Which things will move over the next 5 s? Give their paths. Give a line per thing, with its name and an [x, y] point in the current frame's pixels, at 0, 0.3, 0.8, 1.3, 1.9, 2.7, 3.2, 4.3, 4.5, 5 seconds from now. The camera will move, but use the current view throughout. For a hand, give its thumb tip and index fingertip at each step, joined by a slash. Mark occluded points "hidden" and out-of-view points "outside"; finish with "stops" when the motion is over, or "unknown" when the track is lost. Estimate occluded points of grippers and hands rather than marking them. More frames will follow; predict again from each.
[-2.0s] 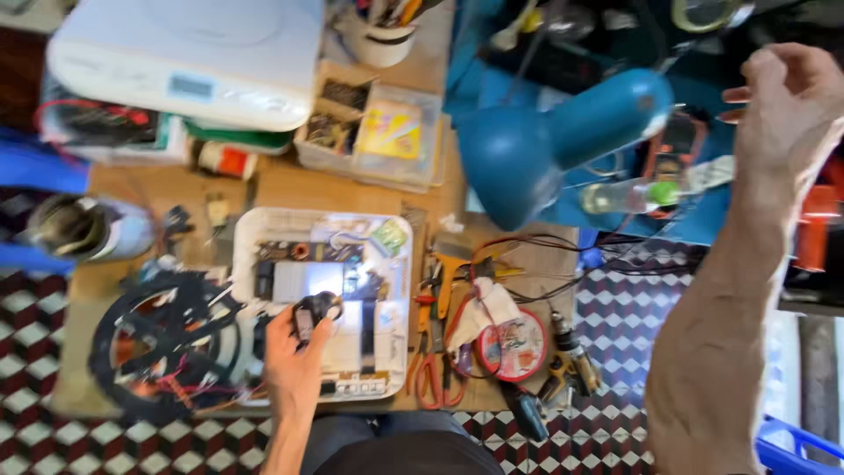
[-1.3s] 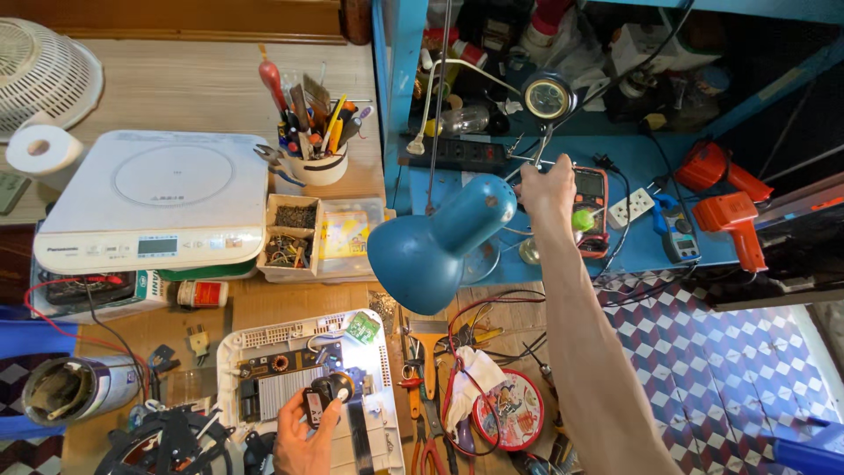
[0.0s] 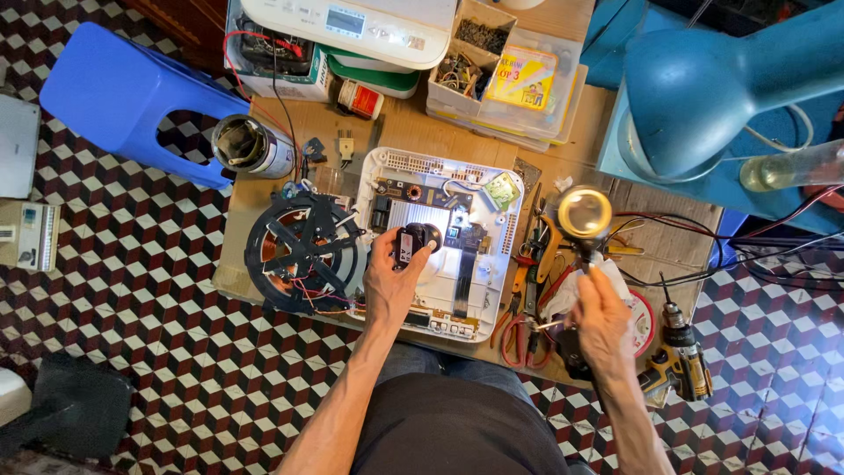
black magnifying glass with gold rim: [584, 216] [500, 217] [460, 237] [455, 237] [441, 250] [457, 230] [460, 231] [467, 229] [467, 228] [474, 218]
small black flashlight: [415, 243] [401, 253] [408, 230] [406, 235] [413, 202] [444, 176] [424, 197] [421, 214] [420, 220] [427, 231]
left hand: [427, 253]/[401, 234] [413, 261]/[387, 246] [422, 236]/[396, 221] [421, 240]/[397, 228] [423, 209]/[404, 196] [445, 185]/[427, 172] [429, 204]/[408, 189] [427, 219]/[409, 205] [429, 226]/[411, 212] [442, 241]/[416, 228]
right hand: [584, 282]/[576, 266] [519, 273]/[519, 255] [498, 281]/[494, 264] [493, 279]/[488, 267] [489, 283]/[485, 281] [486, 277]/[487, 278] [485, 279]/[485, 270] [514, 251]/[507, 237] [514, 249]/[509, 237] [517, 243]/[515, 231]

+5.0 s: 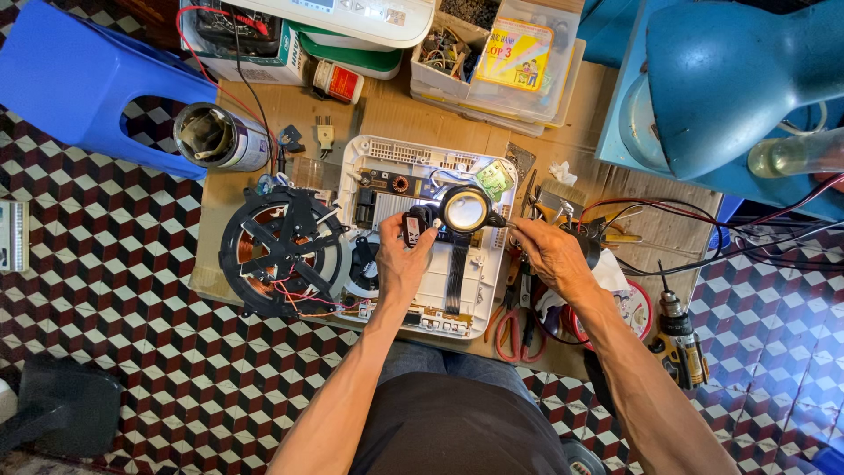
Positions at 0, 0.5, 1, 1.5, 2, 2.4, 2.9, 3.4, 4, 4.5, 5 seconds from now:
black magnifying glass with gold rim: [468, 210] [486, 195] [463, 219] [456, 217] stops
small black flashlight: [418, 223] [422, 222] [417, 220] [413, 215] [411, 201] stops
left hand: [434, 234]/[406, 220] [437, 231]/[409, 218] [432, 228]/[407, 217] [426, 225]/[404, 209] [423, 209]/[398, 190] [423, 201]/[405, 180] stops
right hand: [515, 236]/[512, 222] [528, 229]/[527, 215] [511, 240]/[506, 228] stops

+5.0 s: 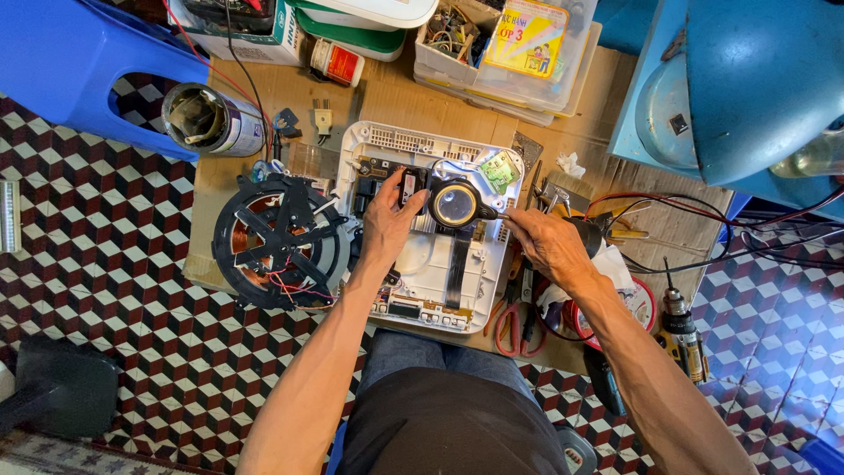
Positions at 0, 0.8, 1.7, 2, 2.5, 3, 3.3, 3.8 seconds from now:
black magnifying glass with gold rim: [456, 205] [456, 205] [456, 205] [456, 207] [455, 208] [457, 208] [457, 209] [538, 210]
right hand: [509, 227]/[507, 218] [508, 227]/[506, 217] [507, 229]/[505, 217] [508, 229]/[506, 218] [506, 230]/[505, 218] [507, 230]/[506, 220] [506, 231]/[504, 220] [568, 240]/[574, 226]

